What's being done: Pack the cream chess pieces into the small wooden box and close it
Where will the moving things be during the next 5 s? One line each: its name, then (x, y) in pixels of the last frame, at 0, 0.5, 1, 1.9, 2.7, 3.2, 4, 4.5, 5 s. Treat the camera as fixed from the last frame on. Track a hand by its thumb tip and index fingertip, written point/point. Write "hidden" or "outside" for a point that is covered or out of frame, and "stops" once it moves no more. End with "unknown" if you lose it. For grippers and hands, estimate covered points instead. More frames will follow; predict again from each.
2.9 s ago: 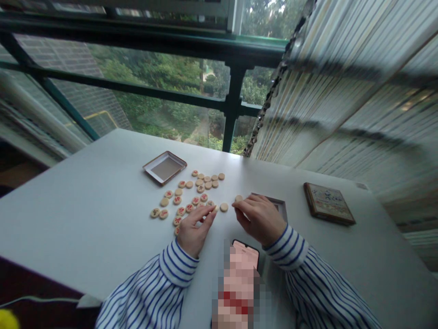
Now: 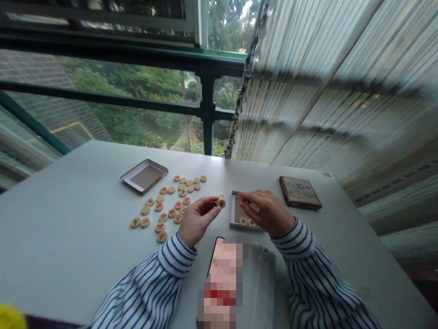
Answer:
round cream chess piece with black character: (222, 203) (233, 199) (233, 204) (235, 206) stops
left hand: (220, 209)/(219, 200) (232, 202)/(230, 195) (232, 209)/(231, 201) (235, 211)/(234, 204) (234, 208)/(233, 205) stops
right hand: (243, 205)/(238, 196) (247, 201)/(242, 196) (242, 206)/(236, 201) (240, 208)/(235, 205) stops

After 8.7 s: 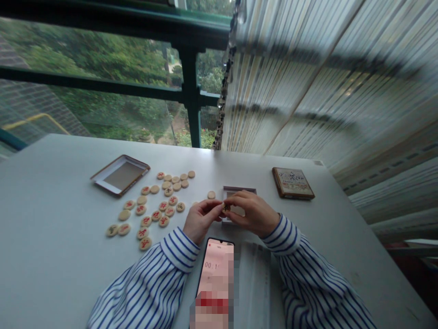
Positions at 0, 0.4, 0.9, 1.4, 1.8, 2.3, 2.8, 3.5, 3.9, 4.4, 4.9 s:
round cream chess piece with black character: (227, 207) (227, 207) (227, 209) (226, 213) (226, 215) stops
right hand: (227, 213)/(223, 206) (231, 211)/(226, 205) (230, 214)/(227, 209) (228, 215)/(227, 212) (227, 216)/(227, 214) (229, 219)/(228, 217) stops

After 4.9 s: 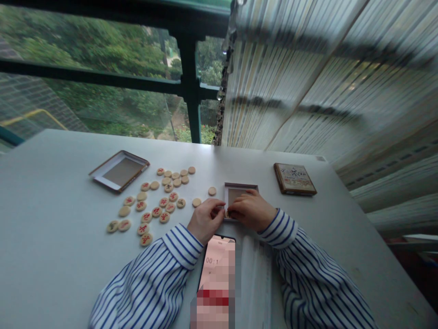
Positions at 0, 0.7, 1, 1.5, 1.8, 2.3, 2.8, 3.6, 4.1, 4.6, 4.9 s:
round cream chess piece with black character: (196, 202) (196, 202) (196, 202) (196, 202) (196, 202) (196, 202) (196, 202) (199, 195) (202, 194) stops
left hand: (223, 210)/(226, 204) (223, 211)/(226, 206) (223, 210)/(227, 205) (223, 208)/(224, 204) (219, 204)/(220, 200) (195, 191)/(193, 185) (201, 202)/(202, 192) (202, 199)/(201, 190) (201, 192)/(202, 188) stops
right hand: (233, 214)/(229, 214) (242, 207)/(235, 205) (245, 202)/(238, 202) (247, 194)/(243, 192) (249, 192)/(244, 190) (250, 190)/(244, 188) (235, 191)/(231, 189) (226, 195)/(220, 193) stops

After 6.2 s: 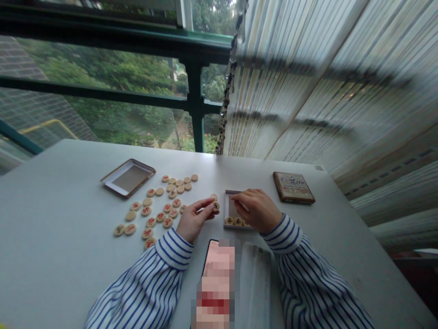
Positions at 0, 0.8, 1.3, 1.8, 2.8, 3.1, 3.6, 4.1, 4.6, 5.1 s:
round cream chess piece with black character: (216, 207) (226, 197) (226, 200) (227, 201) stops
left hand: (216, 205)/(215, 199) (224, 195)/(224, 189) (224, 201)/(224, 196) (226, 203)/(226, 197) stops

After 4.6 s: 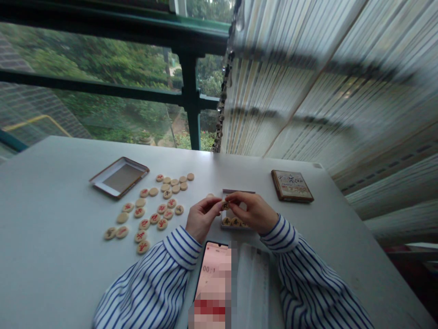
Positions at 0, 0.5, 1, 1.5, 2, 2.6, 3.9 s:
left hand: (223, 204)/(223, 201) (223, 203)/(222, 200) (223, 204)/(222, 200) (220, 207)/(220, 202) (222, 213)/(224, 206) stops
right hand: (231, 205)/(224, 202) (229, 207)/(223, 202) (227, 209)/(223, 201) (231, 208)/(228, 202) (229, 211)/(227, 206) (227, 213)/(229, 210) (229, 214)/(228, 213)

